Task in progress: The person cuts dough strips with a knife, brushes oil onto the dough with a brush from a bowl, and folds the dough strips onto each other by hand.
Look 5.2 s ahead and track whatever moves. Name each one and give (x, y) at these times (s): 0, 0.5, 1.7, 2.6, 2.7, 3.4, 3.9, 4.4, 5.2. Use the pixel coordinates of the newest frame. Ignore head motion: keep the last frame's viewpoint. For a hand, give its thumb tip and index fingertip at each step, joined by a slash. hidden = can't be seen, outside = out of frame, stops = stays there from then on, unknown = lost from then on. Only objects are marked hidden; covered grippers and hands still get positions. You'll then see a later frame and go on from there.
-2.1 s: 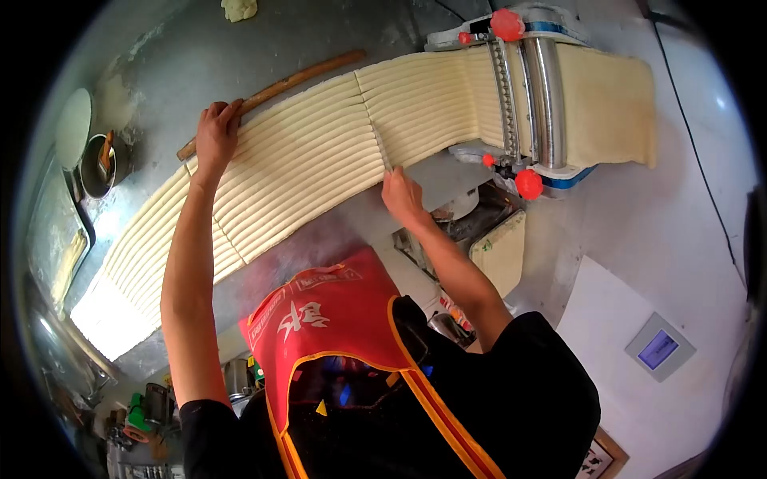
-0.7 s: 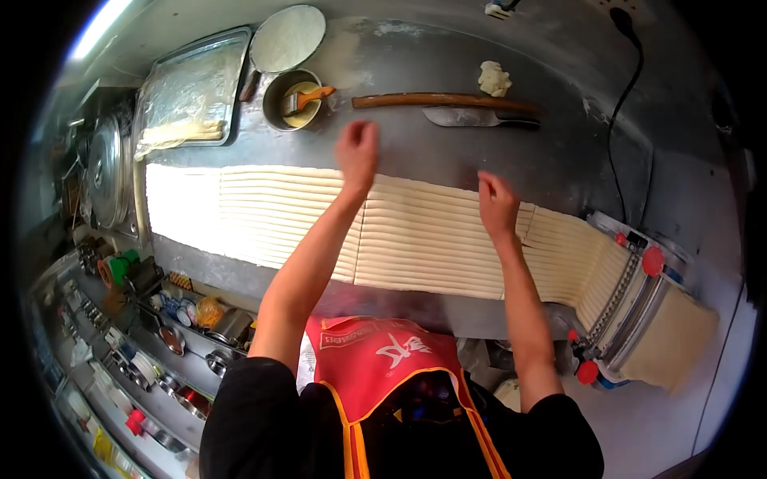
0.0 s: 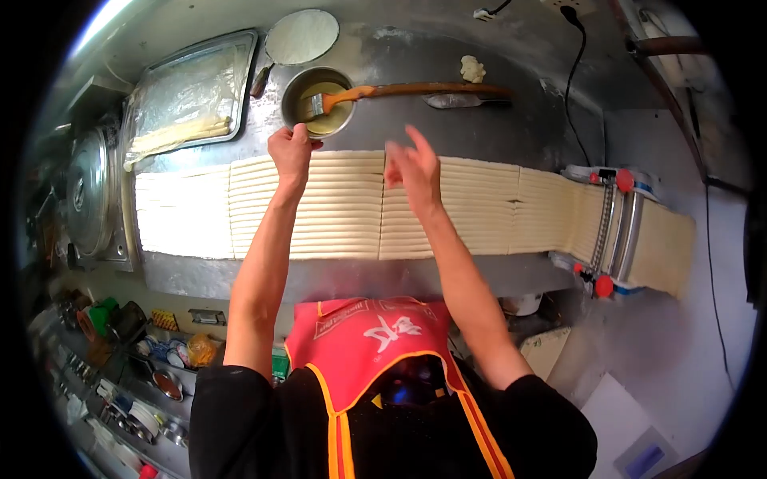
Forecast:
metal oil bowl: (319, 103) (314, 179) (175, 276) (130, 285) (127, 285) (102, 267) (99, 254) (99, 249) (103, 241)
orange-handled pastry brush: (337, 98) (326, 182) (233, 233) (196, 218) (265, 213) (198, 216) (152, 210) (128, 199) (150, 187)
left hand: (301, 126)/(312, 133) (292, 194)/(300, 209) (175, 293)/(181, 288) (132, 297)/(137, 297) (130, 298)/(135, 297) (102, 276)/(106, 285) (98, 263)/(101, 271) (98, 258)/(100, 267) (101, 252)/(103, 260)
right hand: (393, 149)/(405, 133) (342, 178)/(338, 179) (218, 240)/(224, 241) (186, 220)/(192, 222) (261, 211)/(264, 212) (196, 213)/(196, 219) (148, 204)/(151, 208) (121, 197)/(127, 198) (147, 183)/(149, 188)

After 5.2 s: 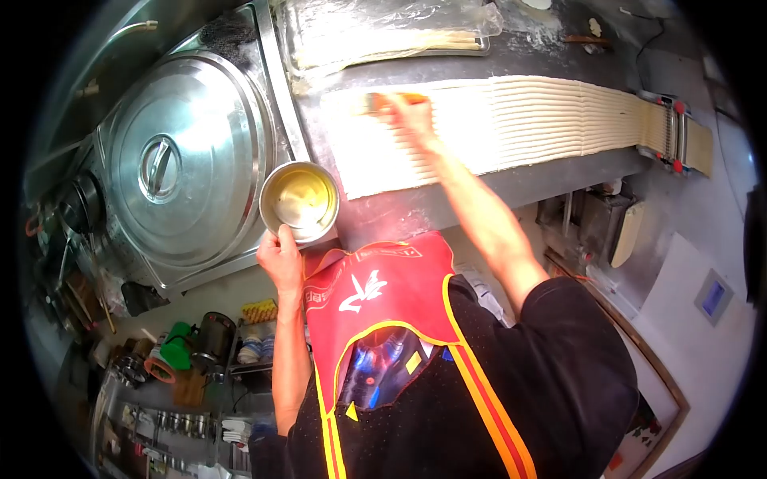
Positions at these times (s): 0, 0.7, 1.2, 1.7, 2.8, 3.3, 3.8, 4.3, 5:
metal oil bowl: (300, 202) (305, 200) (306, 204) (305, 216) (299, 225) (297, 233) (297, 252) (315, 264) (324, 284)
orange-handled pastry brush: (387, 101) (408, 83) (335, 90) (515, 102) (425, 118) (491, 140) (524, 156) (488, 163) (528, 181)
left hand: (283, 227)/(289, 239) (288, 222)/(295, 238) (290, 225)/(296, 241) (290, 241)/(295, 252) (282, 247)/(289, 257) (280, 254)/(287, 264) (282, 274)/(289, 283) (301, 286)/(307, 299) (312, 306)/(319, 316)
right hand: (387, 94)/(385, 102) (405, 75)/(405, 83) (323, 99)/(323, 101) (518, 94)/(511, 103) (420, 120)/(418, 122) (489, 133)/(479, 140) (527, 148)/(526, 147) (491, 160)/(484, 161) (532, 175)/(527, 176)

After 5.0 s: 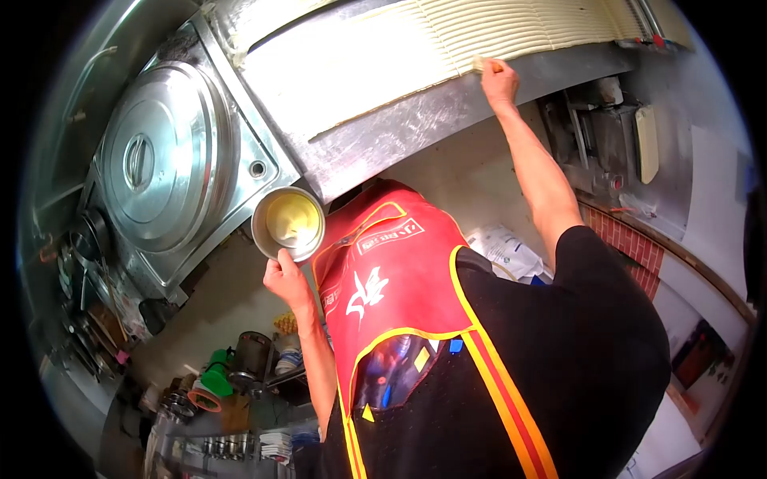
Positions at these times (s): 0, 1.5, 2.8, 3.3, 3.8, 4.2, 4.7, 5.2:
metal oil bowl: (288, 224) (293, 200) (265, 168) (287, 172) (267, 189) (256, 180) (256, 173) (268, 167)
orange-handled pastry brush: (487, 66) (491, 75) (311, 117) (303, 112) (432, 8) (351, 9) (282, 65) (275, 96)
left hand: (279, 250)/(290, 262) (283, 224)/(294, 234) (255, 197)/(267, 204) (280, 196)/(294, 205) (259, 215)/(272, 227) (245, 205)/(256, 222) (243, 198)/(255, 212) (253, 189)/(261, 210)
right hand: (487, 57)/(484, 63) (487, 71)/(482, 75) (306, 124)/(305, 122) (296, 109)/(298, 111) (423, 5)/(421, 15) (346, 6)/(352, 16) (270, 67)/(275, 70) (269, 100)/(270, 100)

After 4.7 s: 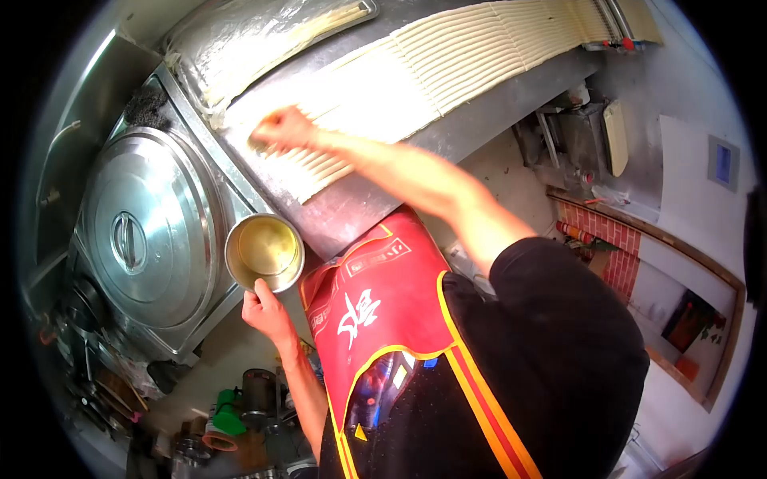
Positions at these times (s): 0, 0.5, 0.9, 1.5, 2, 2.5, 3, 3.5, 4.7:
metal oil bowl: (264, 253) (275, 246) (272, 248) (275, 253) (286, 247) (323, 233) (391, 172) (422, 133) (404, 106)
orange-handled pastry brush: (267, 129) (267, 168) (393, 98) (417, 116) (457, 110) (387, 143) (497, 87) (479, 119) (443, 77)
left hand: (257, 280)/(270, 291) (265, 271)/(277, 289) (264, 274)/(277, 288) (274, 280)/(283, 280) (289, 274)/(296, 269) (337, 264)/(335, 260) (390, 199)/(393, 199) (407, 152)/(412, 166) (412, 128)/(414, 131)
right hand: (255, 134)/(259, 135) (261, 173)/(261, 172) (388, 99)/(381, 108) (402, 119)/(401, 120) (451, 107)/(448, 113) (377, 145)/(383, 153) (489, 94)/(486, 94) (475, 116)/(468, 116) (438, 78)/(434, 79)

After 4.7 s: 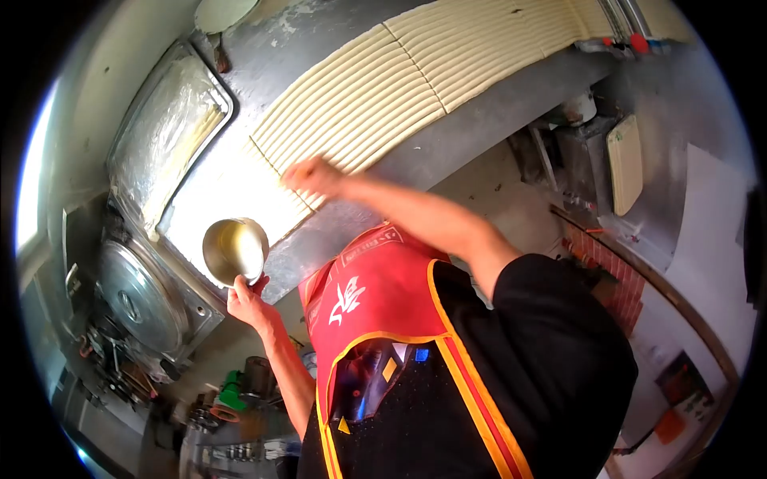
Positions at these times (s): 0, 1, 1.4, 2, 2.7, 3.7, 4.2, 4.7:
metal oil bowl: (235, 251) (240, 258) (240, 251) (236, 252) (241, 252) (241, 258) (240, 266) (233, 270)
orange-handled pastry brush: (300, 175) (273, 112) (366, 28) (260, 110) (294, 94) (287, 170) (316, 106) (389, 90)
left hand: (238, 276)/(246, 273) (242, 280)/(250, 275) (242, 273)/(250, 267) (239, 277)/(248, 271) (242, 276)/(251, 270) (241, 281)/(248, 275) (240, 290)/(248, 286) (233, 292)/(241, 289)
right hand: (290, 183)/(289, 181) (266, 114)/(268, 118) (362, 18)/(365, 23) (246, 108)/(254, 114) (288, 90)/(294, 98) (283, 176)/(288, 180) (308, 112)/(310, 115) (379, 90)/(381, 98)

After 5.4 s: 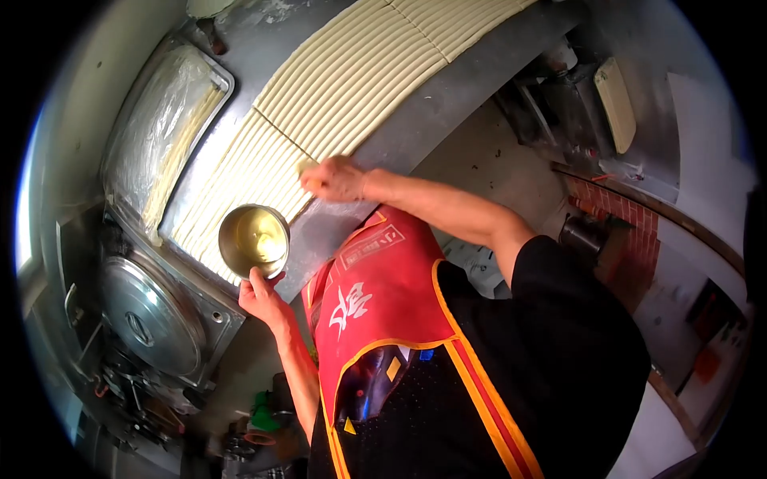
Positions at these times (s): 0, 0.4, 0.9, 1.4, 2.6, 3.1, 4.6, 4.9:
metal oil bowl: (253, 242) (260, 240) (269, 231) (276, 204) (292, 203) (291, 232) (405, 66) (419, 62)
orange-handled pastry brush: (312, 169) (421, 60) (468, 48) (405, 111) (353, 158) (354, 137) (456, 28) outside
left hand: (253, 269)/(263, 266) (259, 267)/(268, 263) (266, 259)/(276, 256) (270, 230)/(280, 231) (296, 232)/(308, 227) (298, 258)/(303, 251) (409, 84)/(414, 88) (414, 84)/(425, 92)
right hand: (310, 184)/(312, 186) (414, 62)/(410, 69) (461, 48)/(462, 46) (405, 109)/(400, 109) (354, 164)/(352, 163) (352, 152)/(358, 154) (457, 32)/(450, 31) outside

